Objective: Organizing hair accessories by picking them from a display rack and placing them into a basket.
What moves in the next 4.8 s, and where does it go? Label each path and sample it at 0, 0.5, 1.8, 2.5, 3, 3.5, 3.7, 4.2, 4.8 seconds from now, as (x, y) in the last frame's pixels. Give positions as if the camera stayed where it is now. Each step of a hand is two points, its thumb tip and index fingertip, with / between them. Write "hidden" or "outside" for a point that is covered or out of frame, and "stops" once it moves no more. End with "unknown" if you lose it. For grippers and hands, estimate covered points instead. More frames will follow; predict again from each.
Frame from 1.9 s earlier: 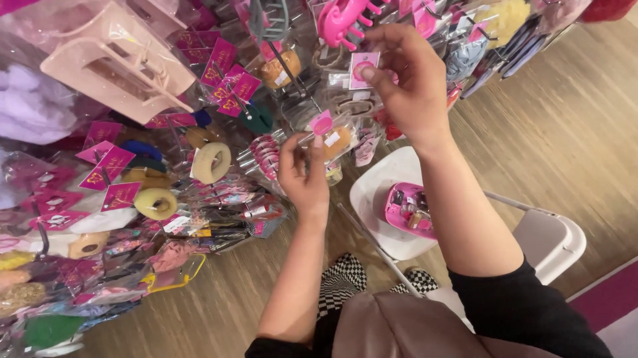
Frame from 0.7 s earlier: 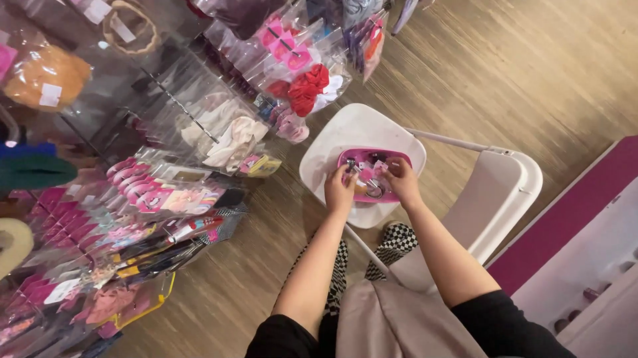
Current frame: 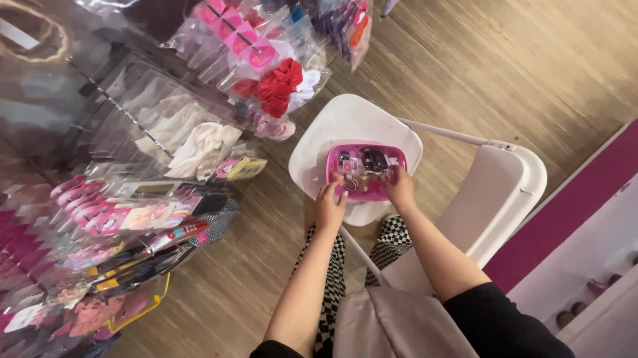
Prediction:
white wiping tissue: hidden hidden hidden hidden hidden (357, 172) (360, 179) (375, 165) (373, 168)
left hand: (347, 194)/(341, 183) (354, 178)/(354, 161) (348, 177)/(342, 172) (349, 182)/(343, 176) (350, 184)/(343, 178) (352, 178)/(343, 164) (356, 178)/(353, 169) (349, 191)/(347, 196) (345, 184)/(343, 183)
right hand: (381, 183)/(387, 169) (366, 168)/(355, 156) (356, 174)/(355, 166) (358, 173)/(361, 170) (363, 167)/(361, 164) (365, 159)/(364, 152) (359, 181)/(357, 167) (377, 161)/(380, 153) (377, 163)/(380, 157)

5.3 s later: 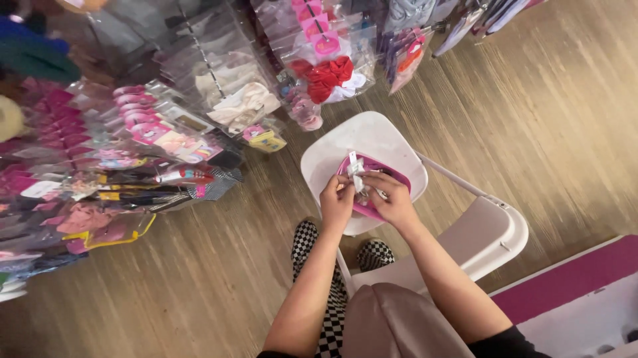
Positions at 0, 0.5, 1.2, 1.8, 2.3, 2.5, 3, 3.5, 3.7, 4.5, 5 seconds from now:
packaged ring hair tie with pink label: (356, 179) (349, 151) (337, 122) (306, 142) (275, 129) (273, 125) (274, 139) (275, 145) (277, 148) (265, 52) (255, 36)
white wiping tissue: (358, 177) (363, 160) (339, 126) (320, 157) (232, 128) (171, 190) (212, 118) (259, 106) (247, 133) (247, 9) outside
left hand: (352, 188)/(352, 184) (338, 175)/(335, 172) (299, 155)/(297, 151) (246, 159)/(248, 151) (198, 143)/(223, 152) (188, 138)/(205, 156) (205, 164)/(220, 149) (197, 154)/(205, 153) (193, 148)/(192, 138) (131, 56)/(113, 41) (154, 46)/outside
right hand: (367, 187)/(359, 181) (369, 188)/(353, 180) (291, 209)/(314, 157) (290, 181)/(324, 168) (216, 180)/(200, 165) (170, 222)/(162, 214) (202, 153)/(189, 138) (271, 123)/(250, 108) (263, 141)/(254, 127) (214, 27)/(251, 8) outside

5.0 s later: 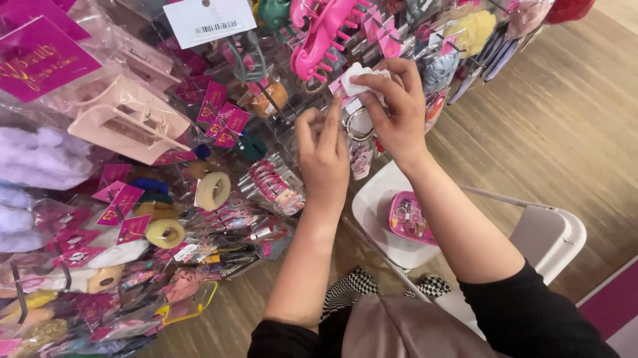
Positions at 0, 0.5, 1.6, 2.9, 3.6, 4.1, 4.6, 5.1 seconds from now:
packaged ring hair tie with pink label: (354, 109) (355, 111) (334, 104) stops
packaged ring hair tie with pink label: hidden hidden hidden hidden (416, 207) (407, 187) (398, 168) (376, 168)
white wiping tissue: (361, 81) (364, 82) (414, 170) (425, 212) (431, 193) (415, 174) (414, 179) (410, 146)
left hand: (331, 122)/(340, 97) (331, 126)/(339, 102) (392, 178)/(395, 169) (407, 211)/(409, 210) (410, 212)/(406, 209) (394, 188)/(391, 185) (381, 183)/(378, 180) (354, 176)/(353, 177)
right hand: (363, 89)/(357, 80) (362, 91)/(358, 77) (425, 171)/(420, 165) (429, 214)/(427, 205) (439, 197)/(436, 189) (424, 189)/(419, 180) (397, 204)/(393, 196) (418, 170)/(422, 160)

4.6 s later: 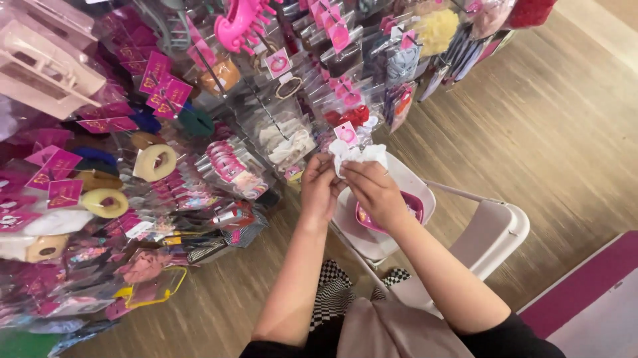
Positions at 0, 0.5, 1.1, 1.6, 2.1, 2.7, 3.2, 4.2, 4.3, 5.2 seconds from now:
packaged ring hair tie with pink label: (349, 147) (329, 147) (354, 162) (394, 166) (436, 165) (430, 184) (319, 139) (284, 83) (282, 81) (278, 85)
white wiping tissue: (359, 156) (358, 125) (362, 148) (378, 188) (440, 206) (461, 165) (341, 124) (302, 80) (307, 92) (396, 211)
left hand: (335, 164)/(333, 160) (308, 155)/(306, 155) (340, 160)/(330, 144) (378, 157)/(370, 151) (414, 160)/(407, 153) (407, 183)/(407, 176) (295, 132)/(293, 128) (284, 100)/(270, 78) (287, 114)/(274, 93) (378, 215)/(377, 208)
right hand: (342, 180)/(339, 172) (364, 149)/(368, 139) (348, 171)/(362, 160) (381, 180)/(394, 165) (434, 182)/(446, 169) (439, 177)/(450, 158) (337, 122)/(330, 112) (321, 86)/(296, 70) (327, 104)/(305, 84) (401, 209)/(394, 200)

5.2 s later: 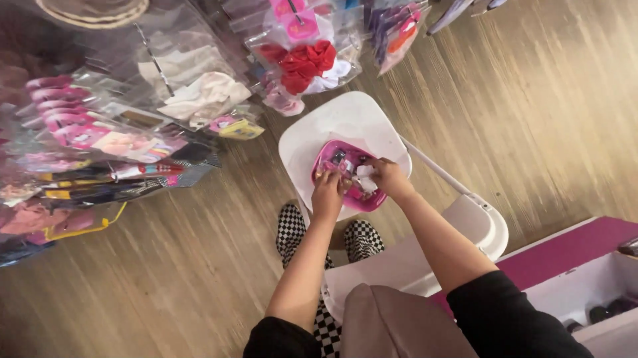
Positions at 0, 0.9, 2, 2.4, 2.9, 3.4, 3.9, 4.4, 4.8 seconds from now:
packaged ring hair tie with pink label: hidden (332, 175) (261, 149) (245, 184) (220, 200) (106, 86) (77, 34) (80, 26) outside
white wiping tissue: (366, 178) (345, 166) (260, 199) (277, 180) (256, 207) (158, 115) (120, 87) (118, 73) (177, 79)
left hand: (342, 184)/(342, 175) (335, 173)/(328, 168) (247, 177)/(245, 176) (215, 200)/(211, 202) (198, 210)/(183, 206) (10, 116)/outside (14, 82)/outside (15, 69)/outside (106, 90)/(49, 37)
right hand: (372, 176)/(366, 164) (348, 164)/(344, 157) (289, 256)/(247, 250) (288, 177)/(278, 142) (226, 239)/(241, 140) (136, 117)/outside (146, 78)/outside (162, 67)/outside (211, 81)/(93, 11)

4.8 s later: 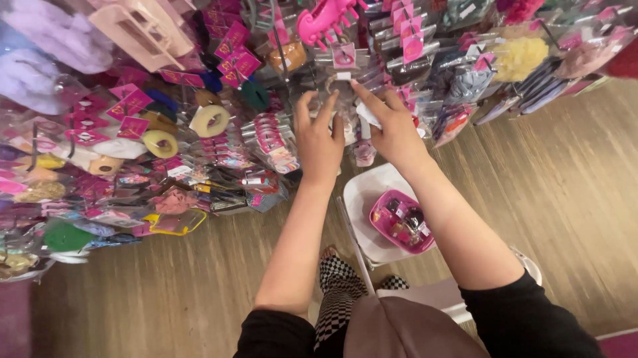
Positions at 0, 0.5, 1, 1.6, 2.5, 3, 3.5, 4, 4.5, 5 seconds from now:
packaged orange hair accessory: hidden hidden hidden (383, 203) (364, 182) (329, 188) (320, 166) (311, 166) (307, 147) (296, 119)
white wiping tissue: (368, 114) (399, 186) (402, 215) (394, 201) (396, 184) (339, 183) (364, 150) (326, 137) (331, 122) (307, 92)
left hand: (335, 115)/(335, 92) (383, 182)/(384, 171) (377, 220)/(375, 212) (383, 209)/(382, 206) (351, 194)/(349, 200) (330, 191)/(329, 180) (313, 174)/(303, 164) (292, 159)/(308, 161) (286, 142)/(299, 140) (280, 108)/(284, 114)
right hand: (377, 118)/(354, 85) (408, 188)/(397, 171) (401, 223)/(399, 210) (403, 207)/(396, 195) (404, 191)/(408, 179) (344, 199)/(335, 177) (339, 170)/(359, 154) (318, 177)/(309, 163) (331, 140)/(335, 123) (311, 115)/(294, 96)

